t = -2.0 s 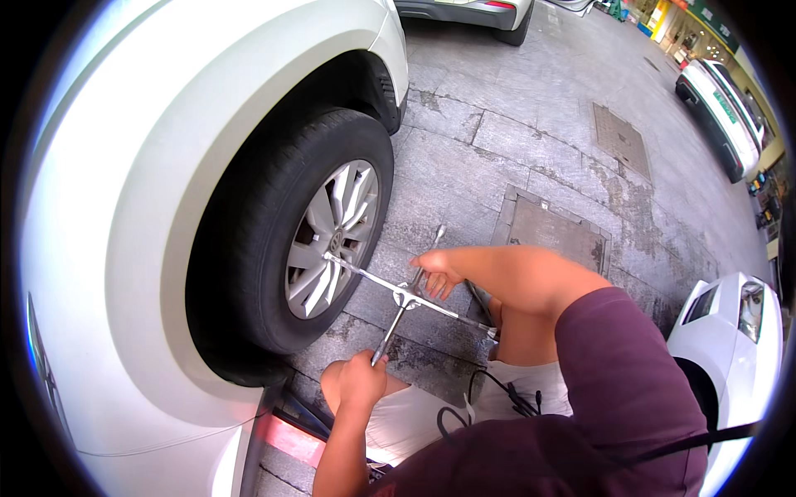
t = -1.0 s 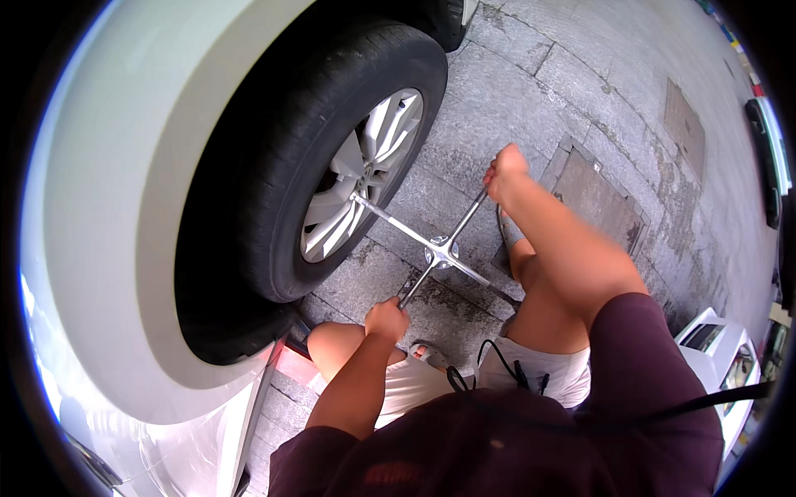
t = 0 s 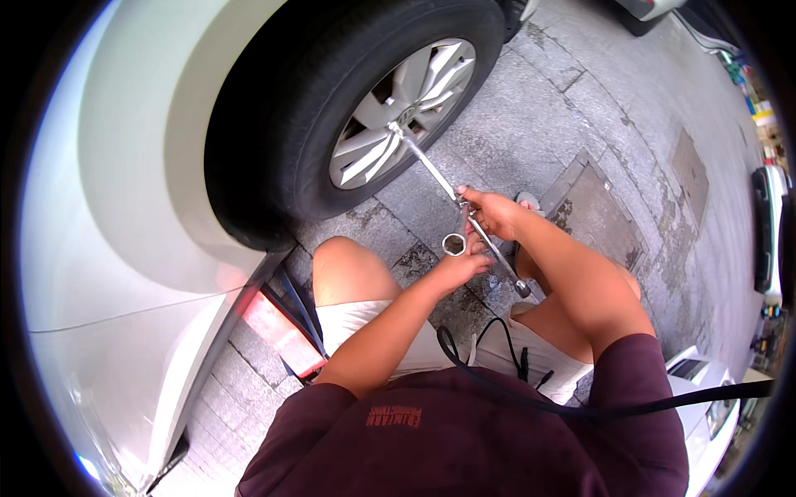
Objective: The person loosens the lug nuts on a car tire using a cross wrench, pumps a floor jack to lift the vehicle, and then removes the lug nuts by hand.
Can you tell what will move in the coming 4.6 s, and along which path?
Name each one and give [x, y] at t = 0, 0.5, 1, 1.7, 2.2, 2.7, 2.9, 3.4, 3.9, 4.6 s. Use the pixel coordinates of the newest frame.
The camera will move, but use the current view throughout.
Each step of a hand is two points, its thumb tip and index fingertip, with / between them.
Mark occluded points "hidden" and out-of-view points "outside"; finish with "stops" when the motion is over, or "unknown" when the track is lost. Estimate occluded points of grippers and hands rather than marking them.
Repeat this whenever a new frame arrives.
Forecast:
chrome cross wrench: [465, 209] [490, 195] [501, 171] [497, 177] [486, 174] [489, 177] [487, 183] [491, 189] [496, 181] [484, 181]
left hand: [489, 253]/[491, 237] [436, 256]/[447, 248] [445, 247]/[443, 244] [449, 238]/[441, 240] [434, 248]/[423, 245] [441, 235]/[436, 232] [441, 234]/[435, 228] [443, 236]/[440, 230] [463, 211]/[461, 208] [526, 242]/[533, 233]
right hand: [459, 186]/[461, 212] [486, 186]/[496, 206] [494, 163]/[509, 170] [492, 169]/[506, 169] [485, 166]/[500, 174] [575, 86]/[559, 90] [574, 95]/[559, 99] [581, 102]/[567, 105] [586, 104]/[569, 110] [419, 249]/[424, 228]

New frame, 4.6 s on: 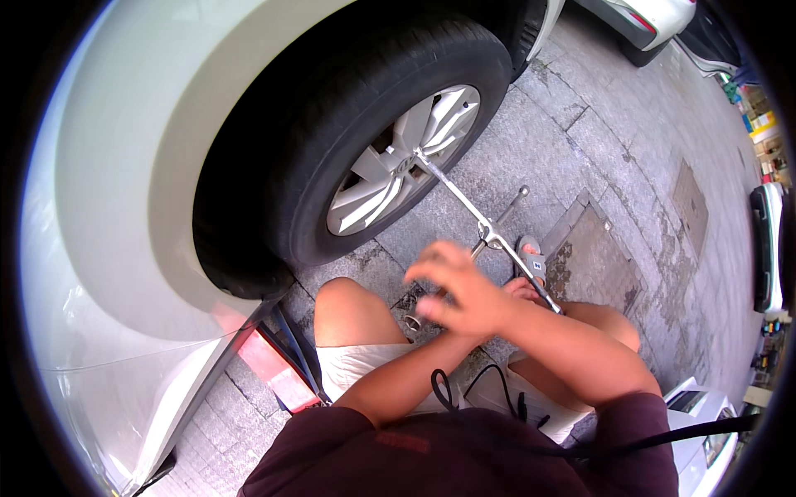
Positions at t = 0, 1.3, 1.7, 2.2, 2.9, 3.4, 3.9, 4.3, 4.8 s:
chrome cross wrench: [490, 235] [501, 231] [506, 223] [501, 224] [498, 218] [500, 220] [501, 228] stops
left hand: [529, 294]/[536, 285] [445, 293]/[436, 296] [455, 291]/[442, 289] [455, 280]/[444, 281] [448, 279]/[440, 278] [463, 265]/[445, 277] [455, 264]/[448, 260] [453, 265]/[451, 262] [461, 255]/[460, 254]
right hand: [420, 306]/[427, 284] [499, 225]/[509, 244] [503, 213]/[515, 240] [502, 216]/[512, 229] [502, 216]/[512, 223] [530, 170]/[528, 195] [588, 150]/[579, 153] [590, 156]/[582, 158] [595, 158]/[587, 162]

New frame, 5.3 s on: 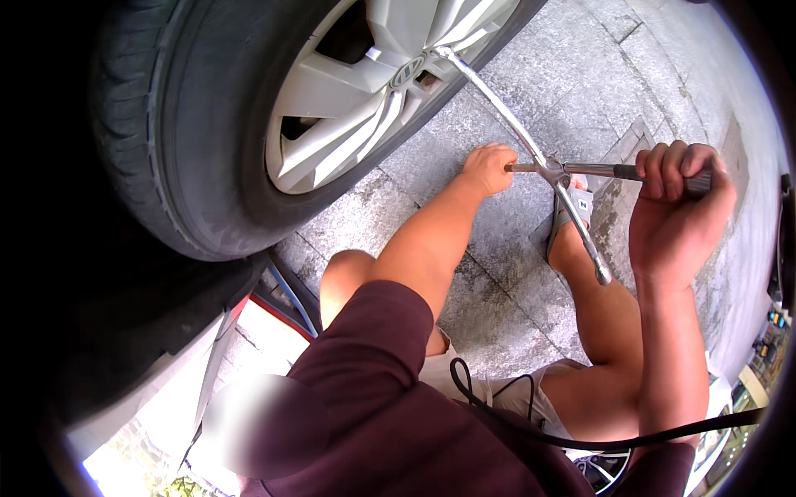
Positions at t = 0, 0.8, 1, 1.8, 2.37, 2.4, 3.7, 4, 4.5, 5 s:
chrome cross wrench: [553, 171] [577, 200] [563, 168] [564, 169] [536, 166] [536, 163] [513, 182] [510, 180] [506, 181] [517, 177]
left hand: [510, 167]/[511, 165] [552, 224]/[528, 193] [568, 189]/[531, 162] [592, 191]/[583, 156] [528, 233]/[536, 209] [520, 238]/[527, 215] [454, 258]/[441, 253] [452, 257]/[441, 254] [443, 259]/[433, 256] [459, 225]/[452, 221]
right hand: [711, 160]/[691, 175] [687, 142]/[669, 179] [694, 122]/[685, 155] [438, 264]/[460, 231] [527, 154]/[534, 169] [527, 153]/[535, 169] [511, 155]/[502, 174] [568, 103]/[556, 120] [561, 101]/[554, 111] [605, 96]/[596, 105]

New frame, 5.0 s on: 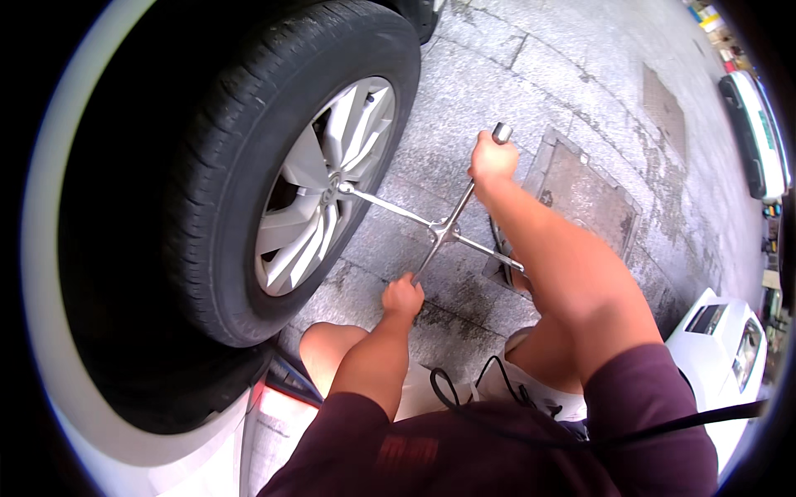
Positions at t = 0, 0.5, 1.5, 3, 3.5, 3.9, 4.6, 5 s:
chrome cross wrench: [444, 231] [436, 246] [434, 266] [423, 270] [422, 269] [425, 266] [422, 292] [470, 266]
left hand: [418, 285]/[412, 283] [480, 261]/[458, 242] [399, 348]/[389, 342] [402, 300]/[395, 303] [403, 291]/[398, 295] [412, 261]/[410, 262] [456, 247]/[451, 229] [440, 277]/[441, 272]
right hand: [484, 135]/[481, 146] [425, 313]/[405, 307] [424, 264]/[453, 260] [496, 157]/[487, 168] [498, 166]/[486, 178] [481, 213]/[467, 237] [395, 376]/[405, 371] [434, 366]/[441, 362]

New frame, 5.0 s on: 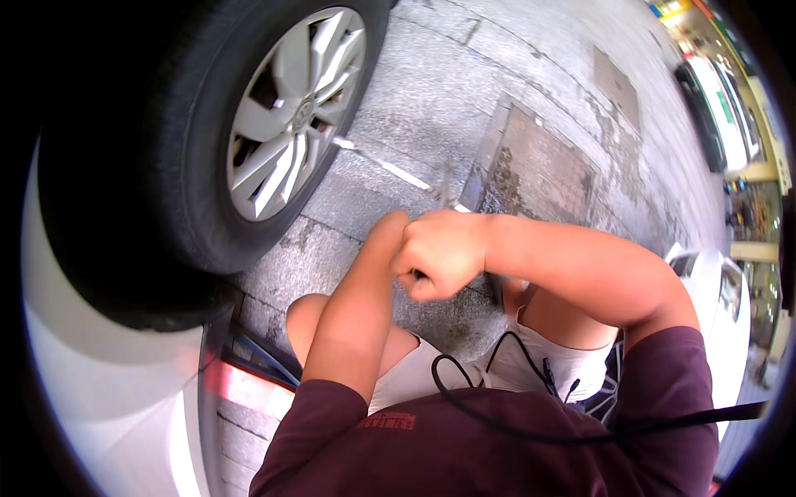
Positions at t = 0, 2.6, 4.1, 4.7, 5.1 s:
chrome cross wrench: [443, 199] [458, 163] stops
red floor jack with long black handle: [255, 389] hidden [304, 386] [305, 383] [306, 398]
right hand: [418, 282]/[426, 278] [295, 285]/[278, 272] [213, 369]/[185, 358] [204, 375]/[181, 350] [219, 381]/[184, 358]

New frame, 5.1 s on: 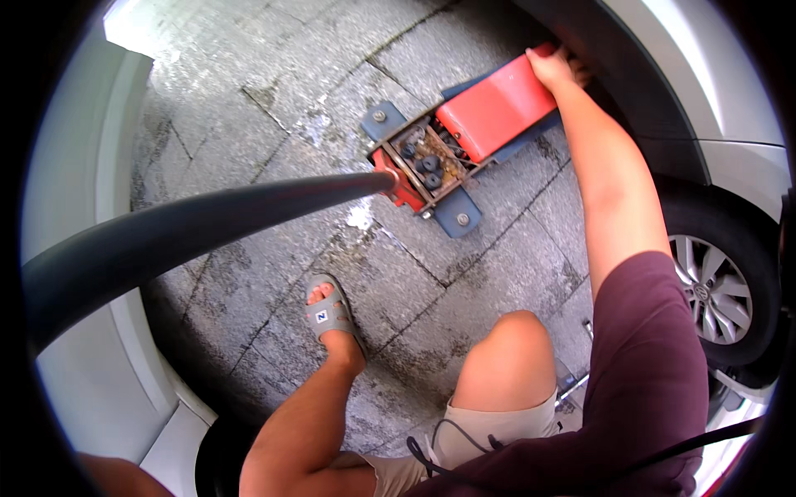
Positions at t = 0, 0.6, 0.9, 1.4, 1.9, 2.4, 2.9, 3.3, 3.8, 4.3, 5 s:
right hand: [527, 51]/[570, 39] [531, 166]/[530, 136] unknown

